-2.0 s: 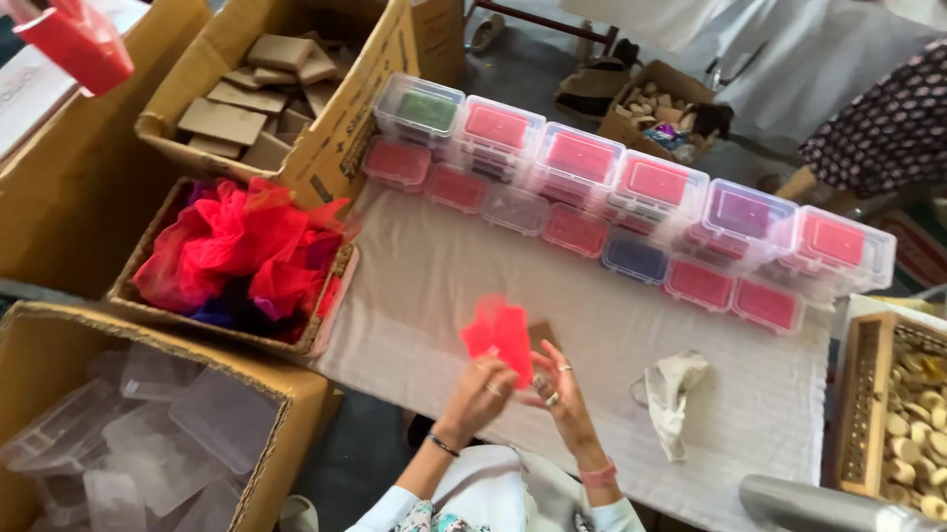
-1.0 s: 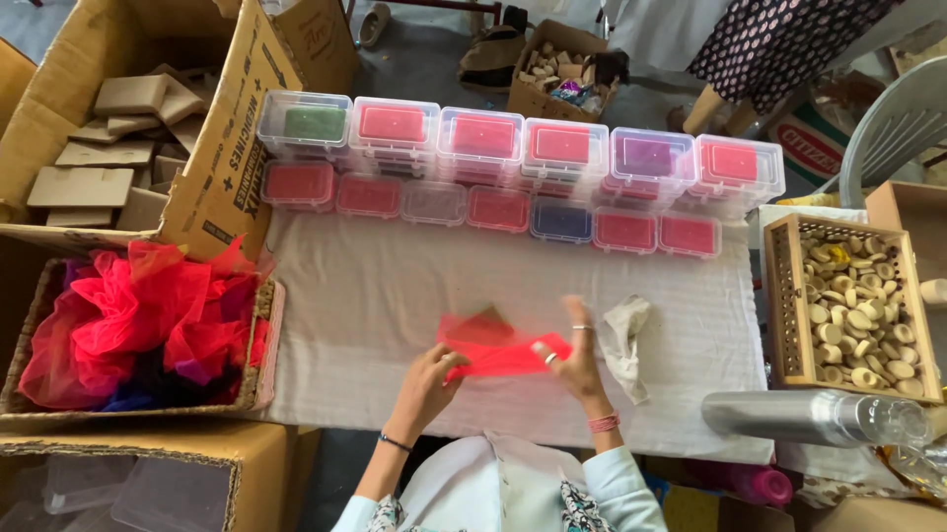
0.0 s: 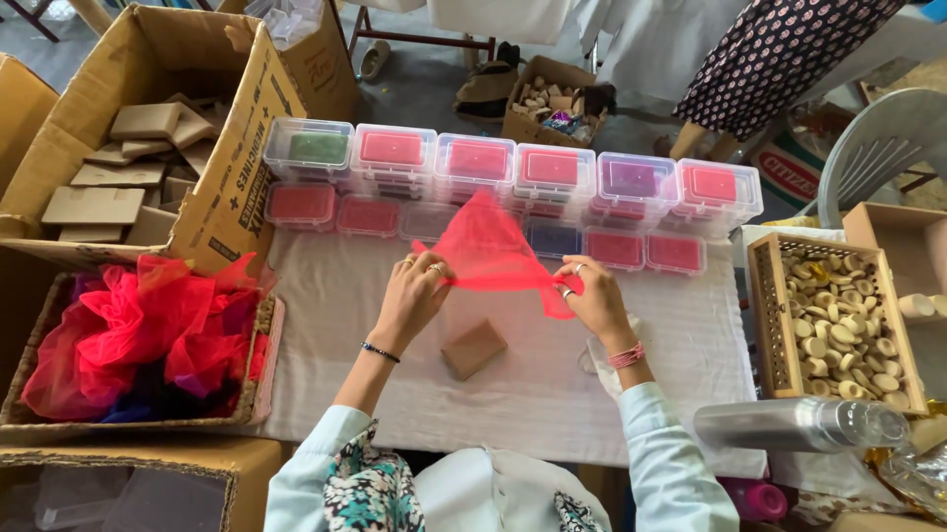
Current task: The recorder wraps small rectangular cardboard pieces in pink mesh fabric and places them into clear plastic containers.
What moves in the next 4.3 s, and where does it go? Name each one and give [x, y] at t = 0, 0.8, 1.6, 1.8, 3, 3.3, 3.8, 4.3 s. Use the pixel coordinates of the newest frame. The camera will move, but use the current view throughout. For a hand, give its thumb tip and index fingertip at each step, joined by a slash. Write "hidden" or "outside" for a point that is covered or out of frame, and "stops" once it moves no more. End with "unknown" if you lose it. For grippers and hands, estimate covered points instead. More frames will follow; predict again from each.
pink mesh fabric piece: [490, 251] [492, 288] [494, 283] [493, 283] [482, 305] [500, 331] [493, 312] [497, 323]
small rectangular cardboard piece: [473, 349] [473, 349] [473, 349] [473, 349] [479, 361] [523, 425] [496, 336] [491, 363]
left hand: [451, 285]/[452, 279] [431, 372]/[435, 349] [437, 360]/[439, 336] [438, 360]/[439, 337] [433, 392]/[443, 381] [432, 396]/[440, 384] [422, 408]/[439, 399] [433, 414]/[438, 396]
right hand: [557, 287]/[556, 275] [530, 387]/[529, 362] [489, 353]/[460, 329] [489, 351]/[459, 328] [500, 388]/[498, 354] [542, 462]/[531, 414] [505, 372]/[509, 324] [504, 390]/[501, 344]

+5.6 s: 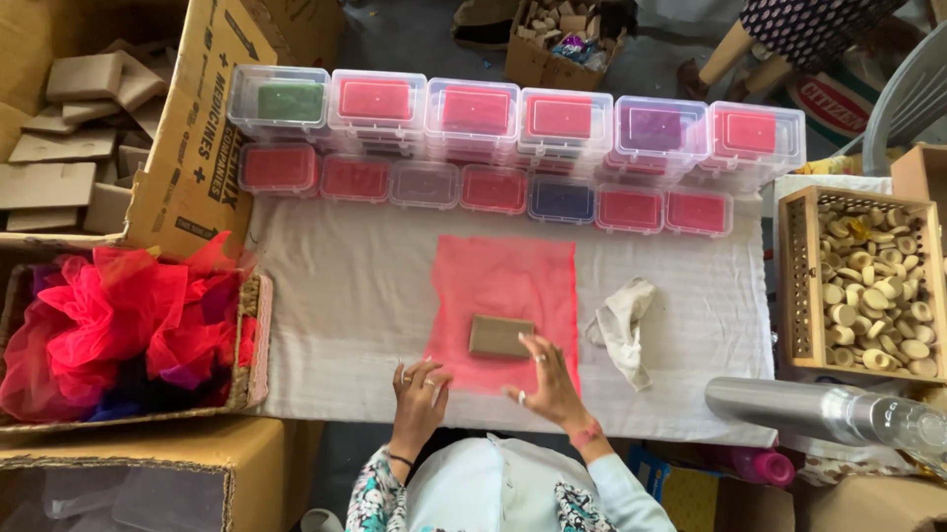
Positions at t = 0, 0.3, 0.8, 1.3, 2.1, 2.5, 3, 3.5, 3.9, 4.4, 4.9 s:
left hand: [446, 386]/[448, 378] [450, 348]/[452, 340] [462, 330]/[461, 324] [447, 352]/[447, 344] [481, 343]/[480, 324] [495, 351]/[500, 322] [491, 355]/[500, 316] [491, 346]/[507, 312] [492, 344]/[507, 312] [486, 336]/[511, 308] [492, 343]/[512, 315]
right hand: [504, 386]/[525, 333] [548, 391]/[548, 379] [557, 370]/[558, 359] [575, 353]/[572, 347] [566, 318]/[571, 322] [558, 317]/[575, 299] [510, 352]/[514, 314] [522, 263]/[528, 251] [508, 301]/[526, 270] [534, 305]/[535, 295] [527, 316]/[525, 302]

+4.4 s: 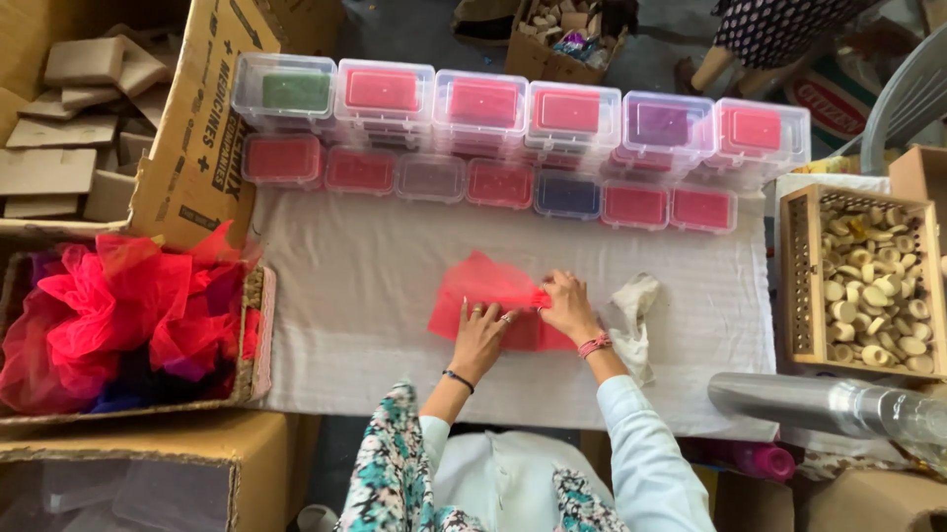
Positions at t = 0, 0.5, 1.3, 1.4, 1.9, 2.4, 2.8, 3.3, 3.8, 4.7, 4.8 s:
pink mesh fabric piece: [499, 300] [494, 303] [513, 322] [512, 326] [512, 329] [512, 333] [511, 308] [521, 316] [518, 309] stops
left hand: [493, 334]/[518, 307] [498, 341]/[518, 313] [469, 325]/[454, 284] [482, 326]/[502, 298] [488, 350]/[488, 342] [474, 327]/[461, 304] [510, 353]/[511, 336] [496, 320]/[494, 307] [494, 315]/[491, 310] [491, 306]/[488, 304] [492, 305]/[487, 302]
right hand: [541, 304]/[542, 294] [534, 314]/[531, 301] [529, 359]/[518, 336] [527, 358]/[519, 337] [521, 357]/[518, 339] [517, 358]/[522, 337] [567, 308]/[577, 290] [579, 309]/[598, 286] [534, 324]/[539, 314] [540, 308]/[542, 307] [541, 309]/[546, 307]

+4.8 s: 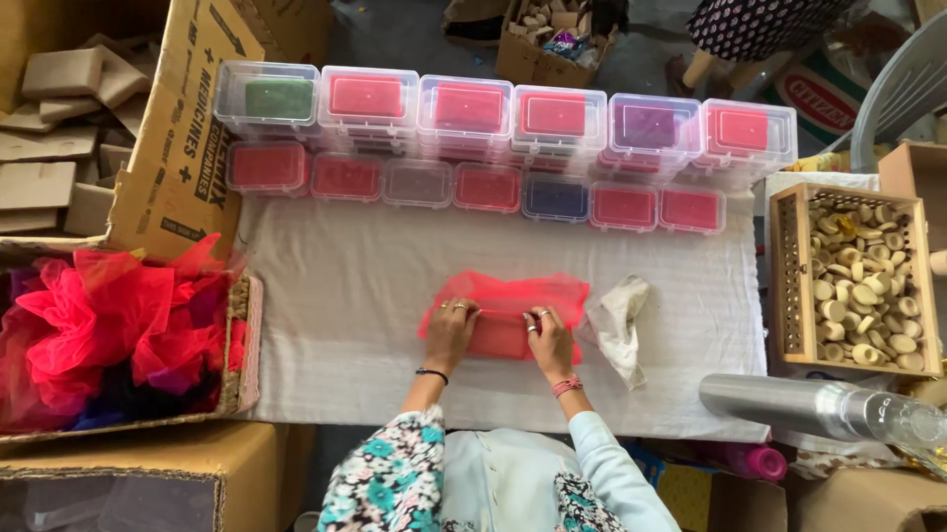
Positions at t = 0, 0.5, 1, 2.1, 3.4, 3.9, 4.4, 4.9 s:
pink mesh fabric piece: [505, 313] [504, 310] [496, 312] [498, 329] [498, 343] [493, 343] [495, 340] [502, 328]
left hand: [478, 311]/[473, 308] [491, 341]/[499, 326] [488, 353]/[499, 314] [493, 358]/[484, 311] [469, 367]/[485, 329] [459, 358]/[479, 335] [473, 349]/[482, 332] [461, 332]/[478, 313]
right hand: [528, 314]/[533, 312] [527, 313]/[534, 315] [518, 305]/[530, 274] [504, 359]/[510, 345] [508, 365]/[499, 341] [510, 370]/[497, 342] [514, 349]/[519, 338] [522, 326]/[511, 317]

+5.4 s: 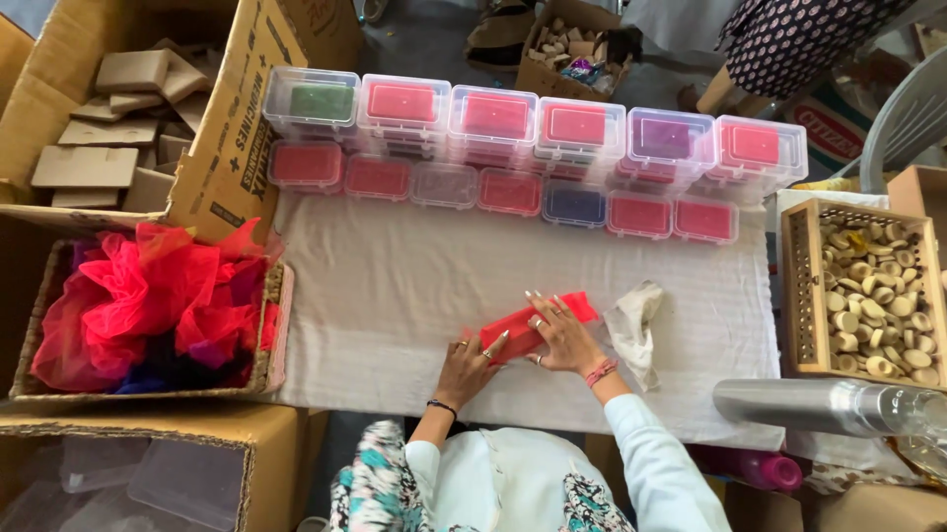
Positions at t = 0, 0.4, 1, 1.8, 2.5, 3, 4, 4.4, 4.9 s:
pink mesh fabric piece: [518, 330] [513, 333] [500, 334] [492, 333] [489, 341] [497, 349] stops
left hand: [499, 366]/[506, 333] [479, 349]/[496, 323] [469, 334]/[455, 331] [483, 312]/[485, 296] [463, 311]/[472, 311] [485, 352]/[480, 333] [488, 367]/[473, 316] [483, 361]/[489, 336] [485, 355]/[489, 350]
right hand: [531, 357]/[531, 321] [530, 358]/[529, 327] [512, 367]/[519, 345] [512, 375]/[515, 354] [499, 377]/[504, 354] [501, 382]/[502, 361] [491, 370]/[489, 349] [506, 366]/[500, 356] [511, 374]/[496, 355]

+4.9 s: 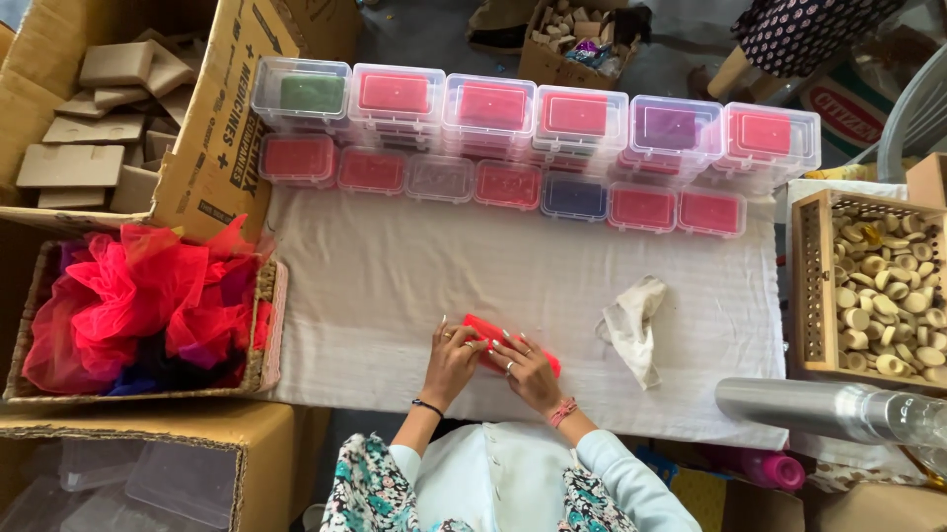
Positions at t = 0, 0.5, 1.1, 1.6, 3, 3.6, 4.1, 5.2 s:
pink mesh fabric piece: [496, 341] [500, 347] [483, 381] [477, 343] [488, 363] [491, 329] [492, 330] [526, 305]
left hand: [480, 350]/[485, 345] [484, 346]/[469, 305] [465, 387]/[469, 372] [469, 355]/[473, 336] [485, 371]/[483, 356] [485, 322]/[489, 317] [460, 309]/[490, 313] [469, 345]/[470, 336]
right hand: [507, 369]/[492, 350] [502, 374]/[493, 356] [495, 404]/[484, 391] [545, 349]/[545, 342] [538, 329]/[536, 311] [510, 363]/[496, 346] [505, 372]/[496, 344] [550, 303]/[556, 296]

